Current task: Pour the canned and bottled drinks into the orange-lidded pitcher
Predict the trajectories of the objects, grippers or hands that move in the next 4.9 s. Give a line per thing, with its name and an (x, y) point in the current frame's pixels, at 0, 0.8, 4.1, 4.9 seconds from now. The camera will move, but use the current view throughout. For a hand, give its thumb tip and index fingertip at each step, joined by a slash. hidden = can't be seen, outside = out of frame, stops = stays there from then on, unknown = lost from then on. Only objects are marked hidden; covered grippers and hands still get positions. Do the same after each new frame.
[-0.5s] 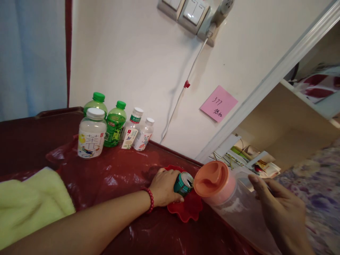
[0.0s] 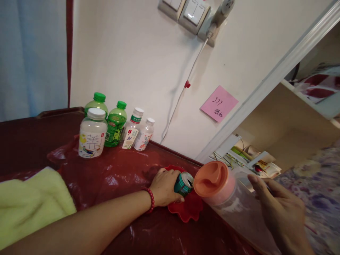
green drink can: (183, 184) (183, 184) (176, 174) (180, 179)
clear pitcher with orange lid: (234, 204) (233, 204) (243, 227) outside
left hand: (185, 203)/(182, 179) (185, 203)/(181, 178) (184, 181)/(181, 165) (193, 190)/(185, 167)
right hand: (249, 175)/(250, 185) (247, 175)/(249, 188) (300, 233)/(270, 225) outside/(337, 246)

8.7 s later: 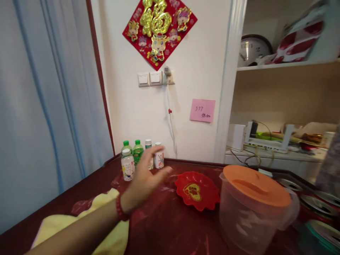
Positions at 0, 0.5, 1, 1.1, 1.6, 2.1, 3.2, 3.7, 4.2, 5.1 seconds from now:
clear pitcher with orange lid: (251, 211) (251, 211) (251, 211) (251, 211) (251, 211) (251, 211) (251, 211) (251, 211) (251, 211) (242, 199)
clear tea bottle with white and yellow label: (127, 166) (139, 161) (147, 158) (158, 159) (168, 175) (168, 175) (156, 166) (158, 161) (170, 167) (191, 177)
white bottle cap: (126, 152) (138, 147) (148, 144) (159, 150) (173, 169) (171, 170) (161, 219) (159, 211) (152, 187) hidden

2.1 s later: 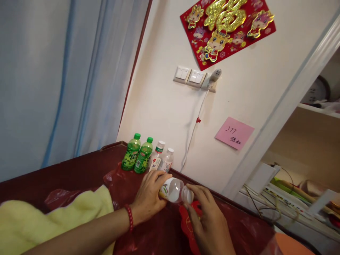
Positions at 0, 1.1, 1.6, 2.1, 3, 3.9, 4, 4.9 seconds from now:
clear pitcher with orange lid: (287, 247) (287, 247) (287, 247) (287, 247) outside (280, 229) (277, 229) (287, 232)
clear tea bottle with white and yellow label: (173, 191) (161, 174) (170, 171) (186, 186) (212, 210) (210, 208) (210, 209) (210, 212)
white bottle cap: (189, 196) (153, 253) outside hidden hidden hidden hidden hidden
left hand: (161, 197)/(172, 176) (167, 180)/(161, 167) (176, 178)/(169, 163) unknown
right hand: (189, 201)/(186, 185) (164, 249)/(155, 242) (125, 250)/(135, 224) unknown

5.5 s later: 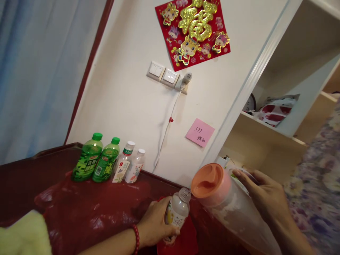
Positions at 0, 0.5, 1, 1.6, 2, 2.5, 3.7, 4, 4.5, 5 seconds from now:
clear pitcher with orange lid: (232, 206) (231, 203) (232, 202) (234, 202) (235, 201) (235, 201) (235, 200) stops
right hand: (234, 171)/(237, 176) (228, 169)/(242, 182) (229, 167)/(242, 181) (231, 167)/(245, 180) (232, 166)/(244, 178) (231, 165)/(247, 179) (230, 163)/(245, 176) (230, 163)/(246, 177) (230, 162)/(246, 177) (230, 161)/(245, 175)

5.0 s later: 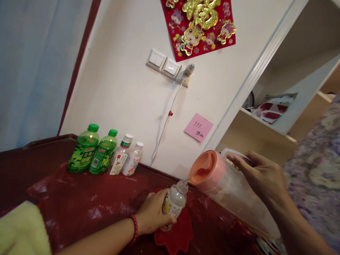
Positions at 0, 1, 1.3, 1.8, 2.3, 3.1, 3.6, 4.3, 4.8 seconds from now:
clear pitcher with orange lid: (232, 190) (232, 189) (232, 189) (230, 190) (224, 196) (223, 211) (227, 216) (231, 223) (231, 223)
left hand: (174, 223)/(175, 199) (174, 223)/(175, 199) (174, 223)/(175, 199) (174, 222)/(175, 198) (174, 222)/(176, 198) (174, 215)/(175, 194) (176, 214)/(175, 193) (177, 221)/(175, 197) (176, 220)/(175, 197)
right hand: (229, 155)/(242, 168) (229, 154)/(243, 167) (228, 154)/(242, 167) (226, 156)/(238, 168) (222, 161)/(233, 173) (251, 197)/(251, 214) unknown

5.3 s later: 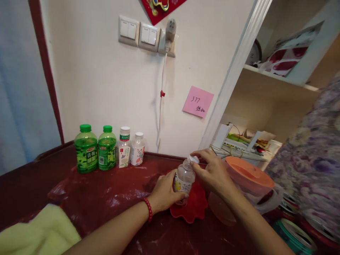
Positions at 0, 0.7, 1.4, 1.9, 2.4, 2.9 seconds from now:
white bottle cap: (193, 159) (189, 163) (188, 161) stops

